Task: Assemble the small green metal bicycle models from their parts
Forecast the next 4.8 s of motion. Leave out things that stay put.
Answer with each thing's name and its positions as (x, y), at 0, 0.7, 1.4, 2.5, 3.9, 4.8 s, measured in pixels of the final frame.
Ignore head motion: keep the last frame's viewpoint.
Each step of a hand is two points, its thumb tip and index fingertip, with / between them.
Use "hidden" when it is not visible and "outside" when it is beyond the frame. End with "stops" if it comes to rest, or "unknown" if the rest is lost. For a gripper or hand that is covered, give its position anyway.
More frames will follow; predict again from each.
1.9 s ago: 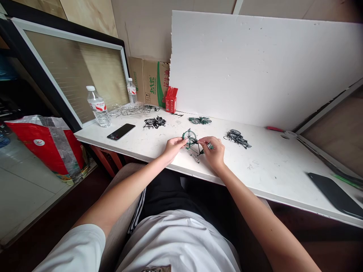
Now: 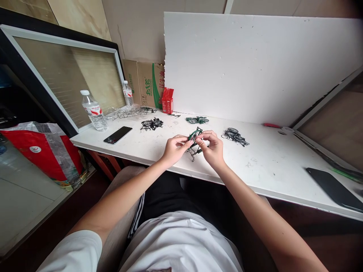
small green metal bicycle model: (195, 144) (194, 145) (194, 144) (193, 146) (193, 152) (194, 154)
right hand: (196, 138)/(196, 138) (196, 138)/(197, 138) (196, 138)/(196, 138) (198, 138)/(204, 130) (195, 137)/(198, 143) (195, 138)/(198, 144)

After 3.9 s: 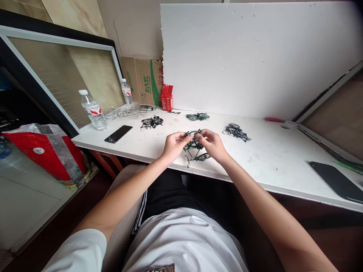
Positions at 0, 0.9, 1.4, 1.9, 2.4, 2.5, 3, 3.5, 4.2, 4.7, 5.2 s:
small green metal bicycle model: (195, 149) (196, 150) (183, 138) (177, 136) (178, 138) (179, 139) (180, 144) (181, 145) (182, 149) stops
left hand: (194, 135)/(192, 137) (193, 134)/(190, 136) (180, 123)/(176, 125) (173, 119)/(170, 122) (175, 122)/(173, 124) (175, 122)/(173, 125) (179, 127)/(176, 129) (181, 127)/(178, 129) (184, 130)/(181, 132) (185, 131)/(181, 133) (187, 134)/(184, 136)
right hand: (196, 134)/(199, 140) (196, 135)/(199, 141) (211, 133)/(206, 133) (208, 136)/(208, 140) (208, 136)/(207, 137) (208, 135)/(208, 137) (208, 138)/(204, 138) (207, 139)/(204, 139) (209, 136)/(207, 137) (210, 137)/(208, 139) (208, 135)/(207, 135)

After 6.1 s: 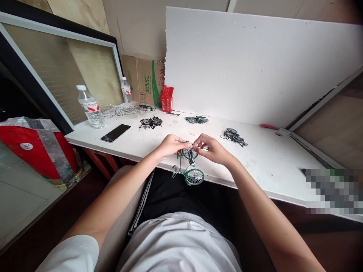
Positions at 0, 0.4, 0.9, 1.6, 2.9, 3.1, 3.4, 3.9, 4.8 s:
small green metal bicycle model: (189, 165) (188, 165) (187, 168) (190, 172) (193, 173) (194, 173) (194, 172) (194, 170) (195, 161)
left hand: (194, 145)/(189, 147) (194, 145)/(188, 147) (194, 148)/(189, 151) (200, 152)/(192, 155) (200, 152)/(195, 155) (199, 152)/(195, 156) (198, 152)/(193, 156) (197, 150)/(192, 154) (197, 145)/(192, 148)
right hand: (194, 149)/(194, 150) (194, 150)/(193, 150) (195, 154)/(193, 155) (198, 158)/(197, 157) (202, 158)/(199, 158) (202, 157)/(199, 158) (199, 157)/(198, 158) (197, 155)/(196, 155) (195, 148)/(195, 151)

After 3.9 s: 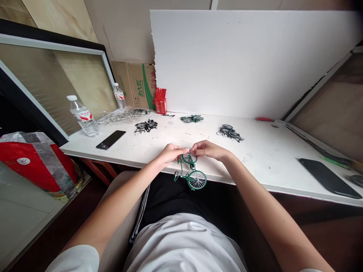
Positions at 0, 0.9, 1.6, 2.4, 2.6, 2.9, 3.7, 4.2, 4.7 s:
small green metal bicycle model: (190, 169) (192, 161) stops
small dark-handled screwdriver: hidden hidden hidden (205, 147) (204, 147) (206, 140) (197, 135) stops
right hand: (192, 154)/(191, 154) (190, 147)/(191, 150) (190, 148)/(190, 149) (207, 148)/(206, 148) (207, 148)/(206, 148) (204, 136)/(204, 136) (197, 133)/(194, 129) (196, 135)/(194, 136) (195, 137)/(194, 137)

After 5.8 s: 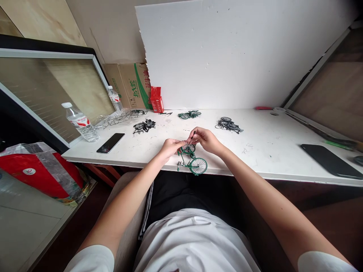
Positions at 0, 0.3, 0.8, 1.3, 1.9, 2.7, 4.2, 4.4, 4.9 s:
small green metal bicycle model: (191, 157) (191, 158) (191, 157) (191, 157) (191, 157) (191, 157) (191, 156) (191, 157) (184, 148)
small dark-handled screwdriver: (192, 135) (192, 135) (191, 134) (192, 134) (192, 135) (192, 135) (191, 137) (191, 137) (202, 126)
left hand: (189, 142)/(186, 146) (189, 142)/(186, 145) (189, 141)/(186, 146) (189, 141)/(186, 145) (189, 141)/(186, 145) (189, 142)/(186, 146) (187, 141)/(186, 144) (187, 141)/(186, 143) (181, 133)/(177, 138)
right hand: (192, 133)/(190, 138) (191, 135)/(191, 137) (190, 136)/(193, 139) (191, 135)/(192, 137) (190, 136)/(193, 137) (191, 136)/(193, 137) (189, 138)/(193, 141) (189, 137)/(191, 140) (201, 125)/(200, 130)

